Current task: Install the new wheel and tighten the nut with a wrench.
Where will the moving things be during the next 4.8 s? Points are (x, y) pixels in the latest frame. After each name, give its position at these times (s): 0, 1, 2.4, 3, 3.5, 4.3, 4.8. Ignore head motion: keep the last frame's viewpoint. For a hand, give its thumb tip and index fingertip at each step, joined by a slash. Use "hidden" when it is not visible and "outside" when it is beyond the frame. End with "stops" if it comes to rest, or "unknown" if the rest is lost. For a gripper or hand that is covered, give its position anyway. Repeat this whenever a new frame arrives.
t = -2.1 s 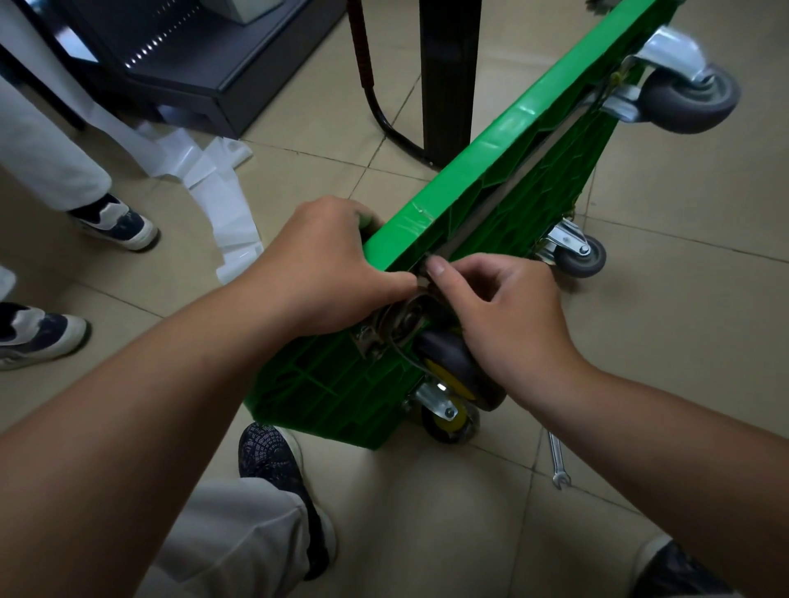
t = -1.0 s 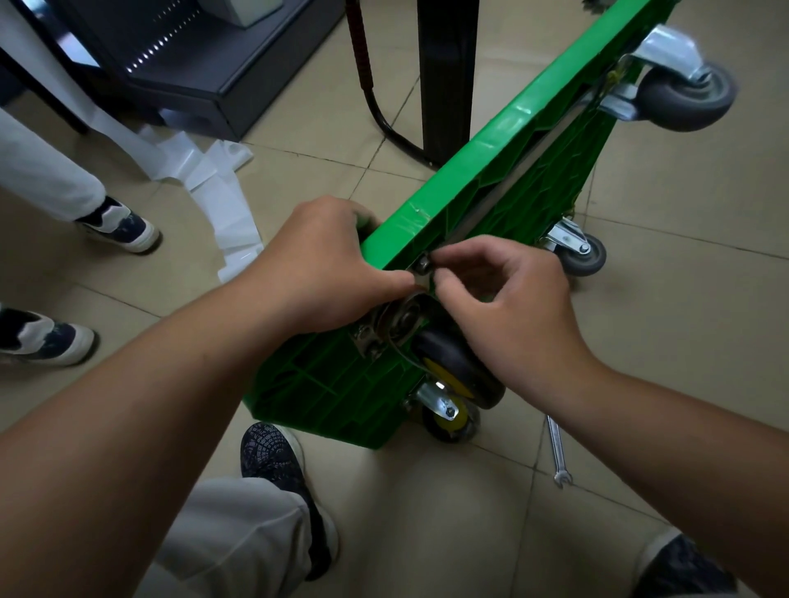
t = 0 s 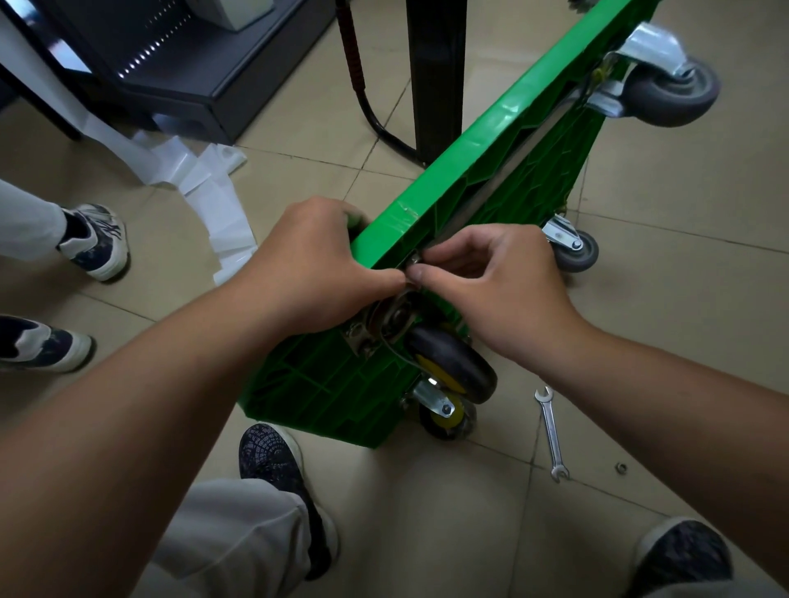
silver open-ended wrench: (551, 434) (551, 434) (551, 434) (537, 387) (521, 376) (441, 218) (397, 198)
small metal nut: (414, 260) (376, 240) stops
left hand: (410, 268)/(390, 247) (398, 262)/(379, 251) (364, 238)/(359, 220) (366, 242)/(361, 221) (370, 242)/(364, 217) (369, 234)/(339, 220) (366, 260)/(349, 226)
right hand: (412, 269)/(425, 260) (434, 258)/(430, 286) (506, 395)/(528, 380) (555, 431)/(560, 428) (532, 420)/(535, 418) (481, 258)/(473, 255) (447, 229)/(436, 223)

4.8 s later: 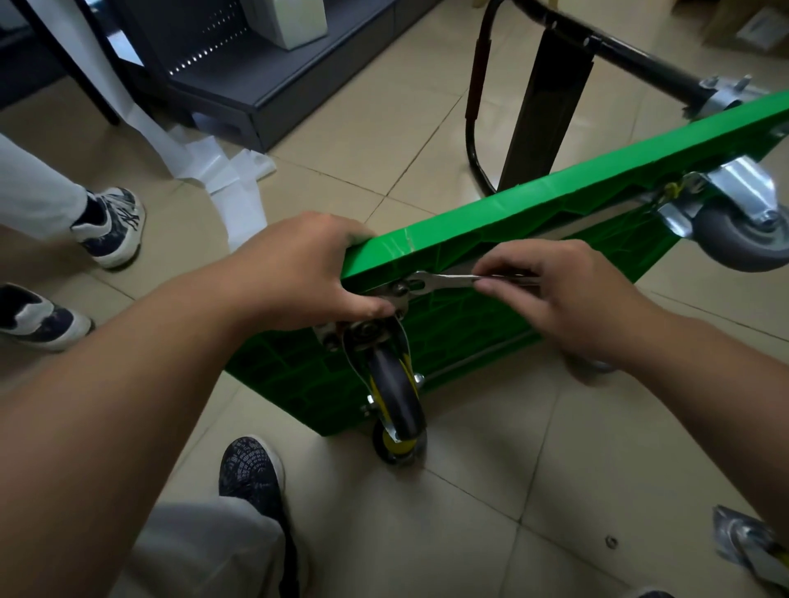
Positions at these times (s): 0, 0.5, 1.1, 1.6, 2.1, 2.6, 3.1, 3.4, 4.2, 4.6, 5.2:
silver open-ended wrench: (475, 281) (444, 286) (435, 277) (390, 312) (387, 385) (427, 280) (422, 307) (380, 381) (407, 267) (378, 285) (401, 354)
left hand: (397, 302)/(383, 265) (394, 283)/(379, 262) (387, 287)/(380, 267) (384, 288)/(378, 267) stops
right hand: (481, 285)/(470, 276) (476, 279)/(475, 278) (461, 262)/(472, 259) (426, 317)/(427, 342) (477, 352)/(485, 361) (462, 240)/(491, 229) (449, 261)/(490, 263) (432, 315)/(446, 350) (452, 241)/(488, 217) (433, 242)/(461, 216) (445, 294)/(476, 301)

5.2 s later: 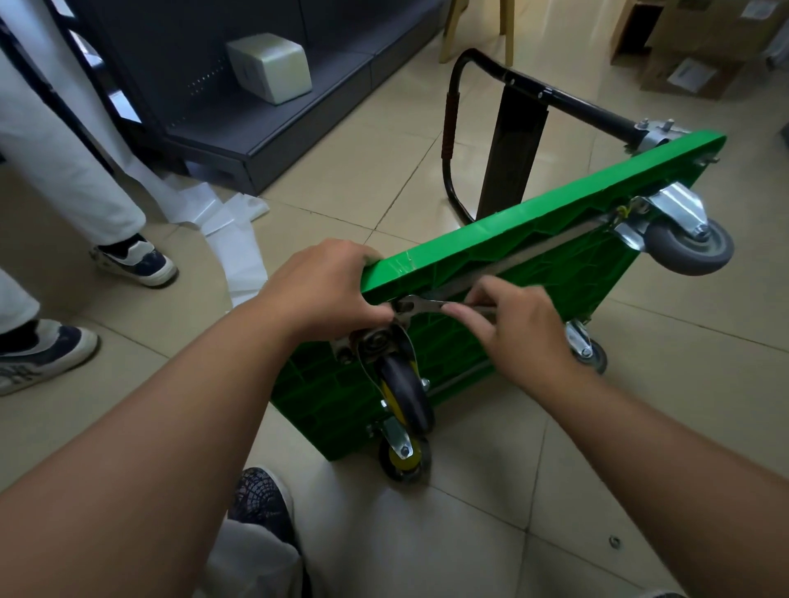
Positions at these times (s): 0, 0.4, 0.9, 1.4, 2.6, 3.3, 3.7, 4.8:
silver open-ended wrench: (454, 306) (430, 337) (450, 269) (431, 282) (422, 334) (442, 263) (423, 276) (469, 307)
right hand: (445, 306)/(471, 313) (431, 348)/(445, 382) (442, 272)/(475, 246) (429, 264)/(467, 229) (419, 339)/(433, 385) (436, 260)/(465, 224) (418, 267)/(455, 231) (461, 308)/(506, 310)

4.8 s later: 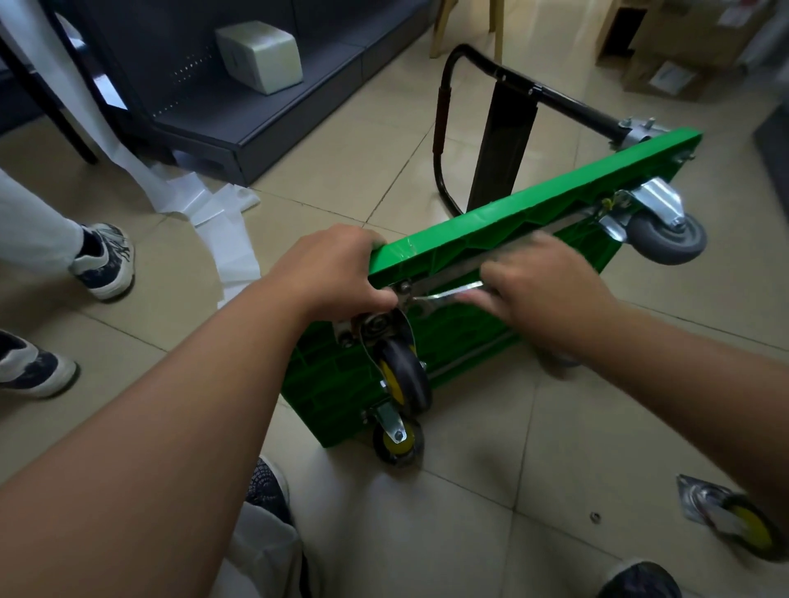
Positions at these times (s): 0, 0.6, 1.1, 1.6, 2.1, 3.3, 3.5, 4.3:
silver open-ended wrench: (466, 290) (426, 265) (448, 288) (445, 339) (452, 248) (425, 306) (422, 308) (429, 247)
left hand: (393, 293)/(376, 280) (391, 293)/(377, 277) (391, 291)/(379, 274) (394, 293)/(381, 276) (392, 247)/(390, 252) stops
right hand: (459, 290)/(500, 293) (424, 250)/(474, 218) (448, 286)/(480, 300) (445, 336)/(475, 369) (440, 250)/(493, 225) (429, 311)/(444, 348) (425, 314)/(445, 355) (422, 243)/(476, 212)

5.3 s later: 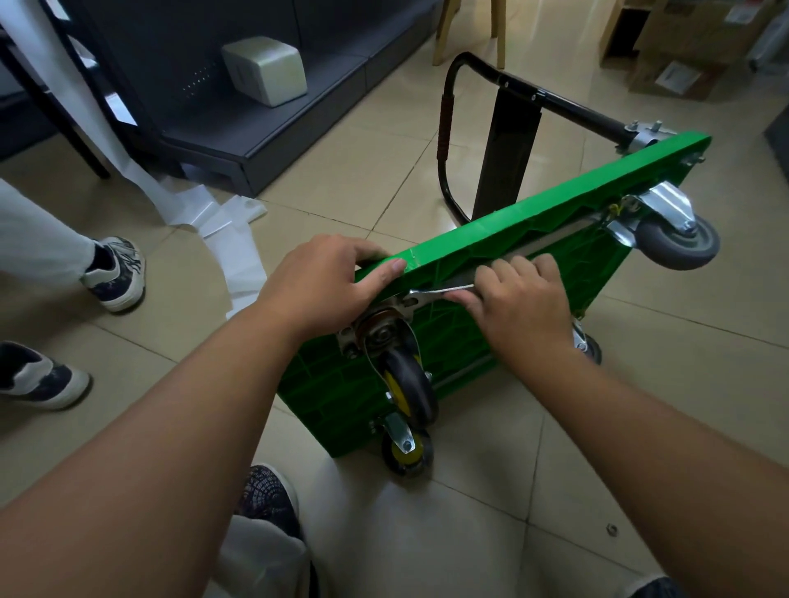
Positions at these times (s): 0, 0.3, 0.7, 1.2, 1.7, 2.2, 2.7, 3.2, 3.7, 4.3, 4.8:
silver open-ended wrench: (459, 289) (435, 314) (475, 332) (437, 264) (430, 268) (442, 270) (450, 285) (432, 307) (457, 276) (425, 252) (430, 254)
left hand: (399, 257)/(393, 256) (399, 256)/(393, 255) (381, 260)/(372, 258) (378, 268)/(364, 260) (380, 262)/(358, 263) stops
right hand: (455, 281)/(496, 292) (439, 310)/(454, 341) (469, 330)/(502, 363) (422, 271)/(479, 246) (423, 270)/(481, 244) (440, 273)/(499, 258) (447, 279)/(491, 291) (438, 305)/(458, 336) (451, 278)/(509, 271) (413, 259)/(466, 225) (422, 259)/(477, 227)

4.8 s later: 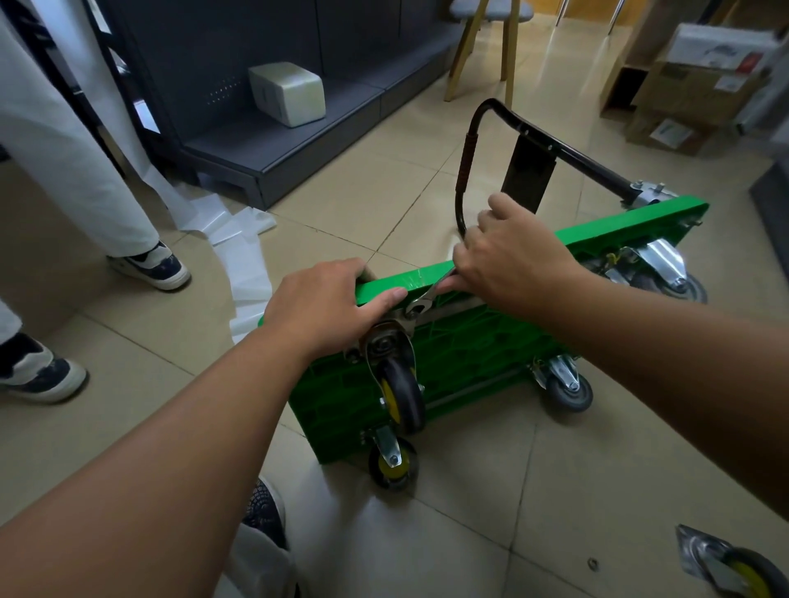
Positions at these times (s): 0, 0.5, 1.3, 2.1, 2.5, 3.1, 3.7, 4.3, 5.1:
silver open-ended wrench: (440, 282) (448, 293) (454, 310) (454, 311) (455, 310) (514, 325) (527, 490) (523, 519) (523, 525)
small metal nut: (593, 565) (593, 565) (593, 565) (593, 565) (593, 565) (593, 565) (593, 565) (593, 565) (574, 551)
left hand: (401, 288)/(369, 287) (403, 287)/(370, 289) (401, 288)/(369, 288) (401, 288)/(367, 287) (402, 288)/(367, 289) (470, 286)/(456, 263) (533, 402)/(522, 387) (530, 400)/(519, 390) (526, 393)/(513, 383)
right hand: (433, 286)/(484, 262) (442, 295)/(494, 287) (450, 304)/(492, 311) (449, 304)/(485, 316) (445, 306)/(483, 319) (510, 319)/(546, 356) (532, 503)/(534, 504) (525, 539)/(523, 538) (575, 554)/(574, 561)

